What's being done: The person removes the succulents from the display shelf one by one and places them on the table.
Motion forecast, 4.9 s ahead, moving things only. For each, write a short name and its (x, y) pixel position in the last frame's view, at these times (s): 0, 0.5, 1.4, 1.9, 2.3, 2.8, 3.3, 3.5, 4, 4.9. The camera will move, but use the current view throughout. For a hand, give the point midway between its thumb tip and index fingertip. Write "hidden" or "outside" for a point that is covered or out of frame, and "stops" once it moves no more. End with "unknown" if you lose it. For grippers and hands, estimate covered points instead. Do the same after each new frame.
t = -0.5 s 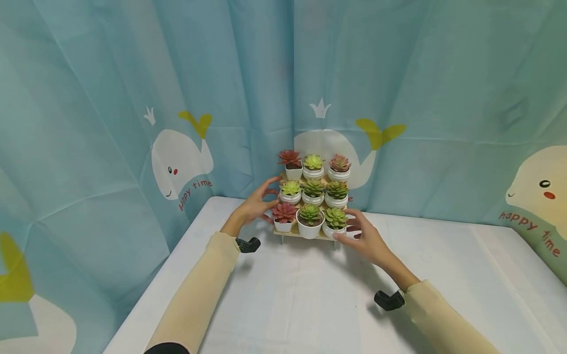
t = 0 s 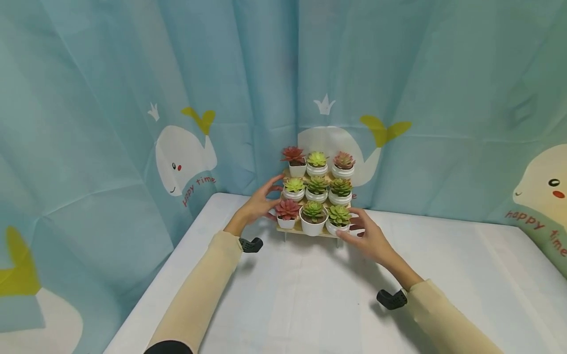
green succulent in ribbed white pot: (338, 220) (339, 220) (338, 221) (348, 216) (356, 212) (365, 209) (381, 205) (384, 206) (388, 207) (386, 213)
right hand: (341, 221) (341, 222) (341, 220) (350, 217) (358, 214) (368, 210) (384, 206) (388, 206) (392, 208) (390, 213)

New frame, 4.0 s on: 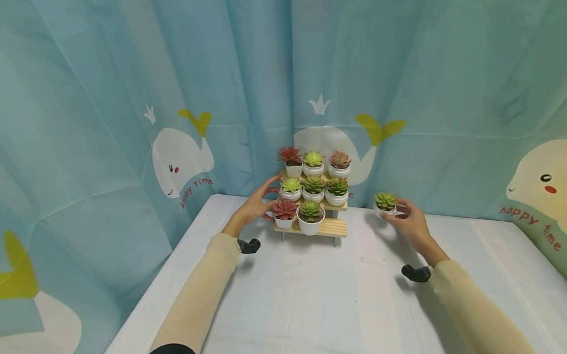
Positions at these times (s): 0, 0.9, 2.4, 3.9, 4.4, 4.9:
right hand: (388, 206) (386, 212) (393, 212) (388, 207) (362, 208) (335, 213)

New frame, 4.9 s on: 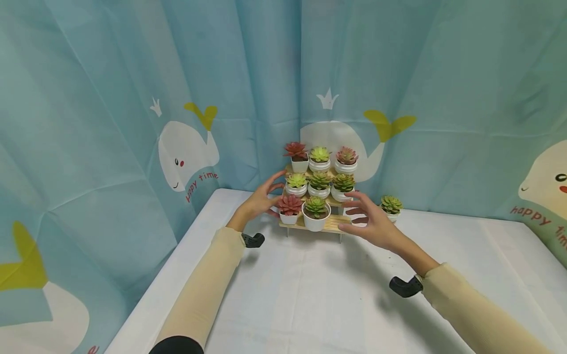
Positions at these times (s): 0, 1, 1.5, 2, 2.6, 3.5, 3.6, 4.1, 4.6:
green succulent in wide white pot: (316, 213) (316, 213) (316, 213) (315, 213) (315, 214) (324, 208) (326, 207) (338, 211) (369, 208)
right hand: (342, 210) (320, 210) (319, 210) (318, 210) (319, 210) (327, 205) (329, 205) (341, 208) (373, 207)

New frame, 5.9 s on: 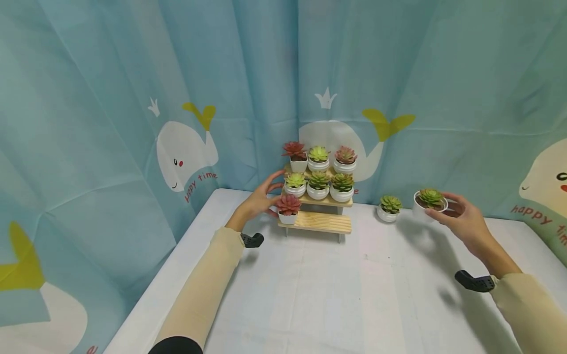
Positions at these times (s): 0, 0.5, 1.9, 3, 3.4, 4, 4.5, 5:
green succulent in wide white pot: (429, 204) (426, 207) (422, 212) stops
right hand: (436, 202) (433, 204) (428, 210) (437, 206) (443, 198) (444, 191) (426, 187) (391, 188)

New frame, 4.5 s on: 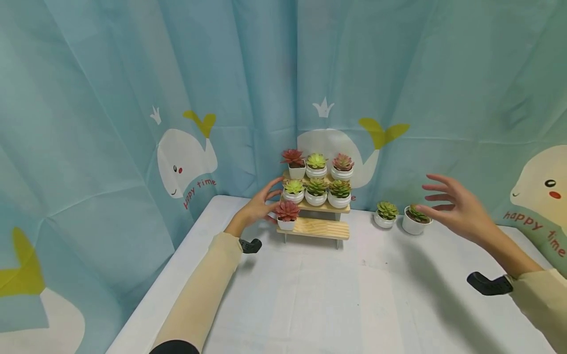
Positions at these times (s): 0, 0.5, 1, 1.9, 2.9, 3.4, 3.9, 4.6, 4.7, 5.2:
red succulent in square white pot: (287, 215) (287, 215) (287, 215) (287, 215) (287, 215) (288, 215) (288, 215) (295, 218) (297, 218) (308, 210)
right hand: (421, 193) (387, 193) (351, 202) (300, 216) (290, 216) (291, 215) (291, 215) (299, 218) (300, 217) (310, 211)

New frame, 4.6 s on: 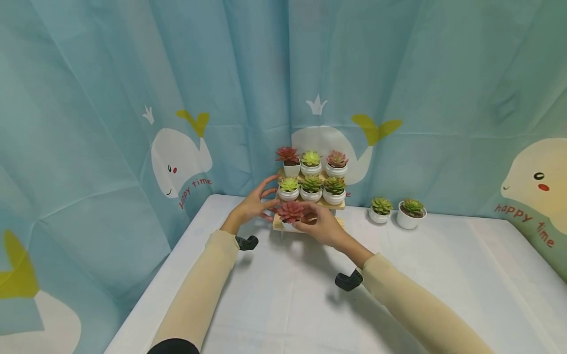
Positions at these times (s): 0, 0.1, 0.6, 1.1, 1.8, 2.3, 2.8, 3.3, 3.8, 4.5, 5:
red succulent in square white pot: (291, 215) (292, 215) (303, 207) (311, 207) (361, 210) (406, 201) (432, 198) (445, 205) (442, 215) (441, 220) (440, 220)
right hand: (294, 215) (295, 215) (306, 208) (315, 209) (365, 210) (410, 202) (436, 201) (448, 209) (449, 213) (451, 218) (449, 219)

